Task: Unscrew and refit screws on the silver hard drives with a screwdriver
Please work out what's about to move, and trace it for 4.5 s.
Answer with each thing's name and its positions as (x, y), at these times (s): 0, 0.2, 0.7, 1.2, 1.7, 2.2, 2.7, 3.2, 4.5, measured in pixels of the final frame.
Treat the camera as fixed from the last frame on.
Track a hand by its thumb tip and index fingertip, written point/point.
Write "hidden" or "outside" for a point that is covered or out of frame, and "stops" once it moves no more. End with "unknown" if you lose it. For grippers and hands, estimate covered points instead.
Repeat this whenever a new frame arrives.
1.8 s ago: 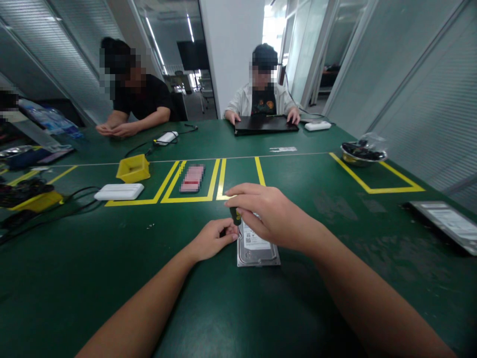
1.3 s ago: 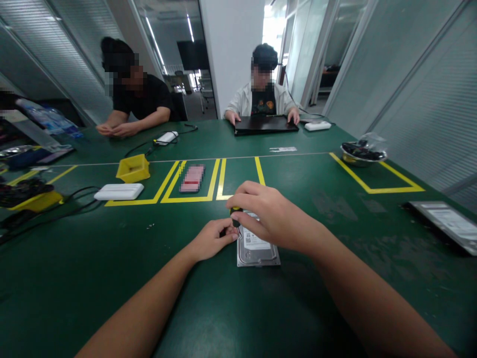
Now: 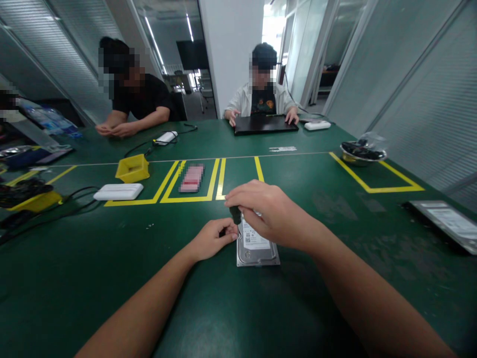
black and yellow screwdriver: (236, 216) (236, 218) (235, 216) (235, 216) (238, 217) (243, 206) (238, 210) (238, 216) (232, 213)
right hand: (242, 209)/(227, 211) (239, 211)/(229, 213) (244, 208)/(230, 213) (245, 212)/(227, 212) (237, 213)/(234, 212) (226, 212)/(245, 205) (226, 214)/(234, 211) (243, 209)/(225, 211) (228, 214)/(224, 206)

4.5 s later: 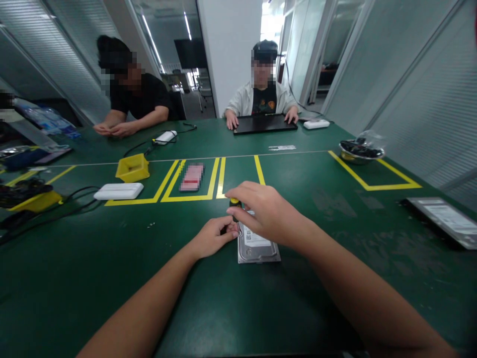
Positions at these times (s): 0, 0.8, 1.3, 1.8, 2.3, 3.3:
black and yellow screwdriver: (235, 209) (285, 220) (307, 214) (291, 211) (293, 205) (296, 213)
left hand: (238, 233)/(233, 235) (234, 237)/(233, 235) (233, 238)/(233, 238) (235, 235)/(235, 235) (235, 231)/(236, 232) (174, 223)/(174, 216)
right hand: (231, 210)/(227, 202) (285, 221)/(278, 206) (303, 213)/(309, 214) (297, 220)/(295, 212) (298, 218)/(296, 208) (284, 242)/(277, 233)

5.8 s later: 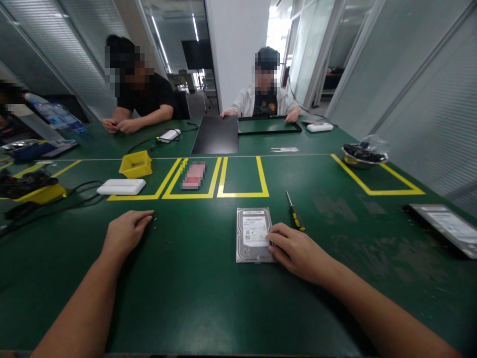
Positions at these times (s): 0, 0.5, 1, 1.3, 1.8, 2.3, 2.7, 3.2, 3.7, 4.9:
left hand: (151, 218)/(152, 213) (152, 217)/(155, 213) (152, 218)/(154, 218) (150, 218)/(149, 220) (151, 218)/(147, 216) (182, 216)/(182, 214) (236, 226)/(238, 229) (267, 236)/(270, 236) (280, 227)/(279, 231) (281, 229)/(283, 231)
right hand: (273, 247)/(266, 243) (272, 247)/(264, 242) (272, 247)/(265, 243) (274, 248)/(265, 242) (278, 265)/(266, 230) (279, 264)/(268, 231) (281, 265)/(269, 230) (284, 265)/(273, 228) (294, 246)/(282, 229) (302, 242)/(291, 240)

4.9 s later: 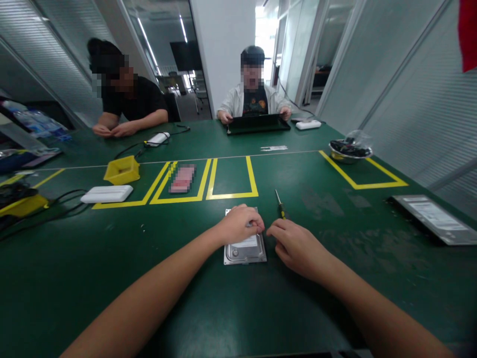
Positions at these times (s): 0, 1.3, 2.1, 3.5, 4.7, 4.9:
black and yellow screwdriver: (281, 209) (279, 207) (285, 209) (288, 215) (265, 216) (257, 214)
left hand: (260, 229)/(262, 231) (258, 260)/(255, 239) (258, 260)/(254, 240) (258, 260)/(254, 240) (251, 263)/(245, 244) (250, 263)/(245, 244)
right hand: (280, 242)/(269, 240) (279, 225)/(279, 218) (281, 212)/(277, 203) (286, 209)/(286, 204) (254, 222)/(248, 204) (245, 217)/(237, 203)

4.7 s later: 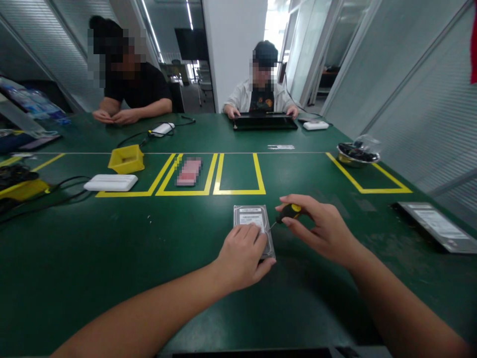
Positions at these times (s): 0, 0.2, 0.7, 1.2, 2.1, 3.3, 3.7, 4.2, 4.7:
right hand: (286, 221)/(279, 202) (278, 215)/(268, 200) (286, 206)/(277, 200) (299, 205)/(284, 206) (283, 201)/(284, 197) (296, 198)/(279, 200) (294, 201)/(276, 202) (298, 201)/(275, 201) (296, 199)/(275, 199)

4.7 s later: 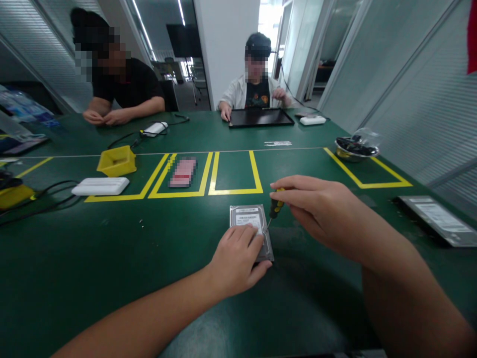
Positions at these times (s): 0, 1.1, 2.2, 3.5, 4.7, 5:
right hand: (293, 201)/(268, 201) (292, 202)/(281, 204) (289, 203)/(275, 205) (286, 198)/(279, 204) (275, 202)/(292, 202) (278, 199)/(284, 203)

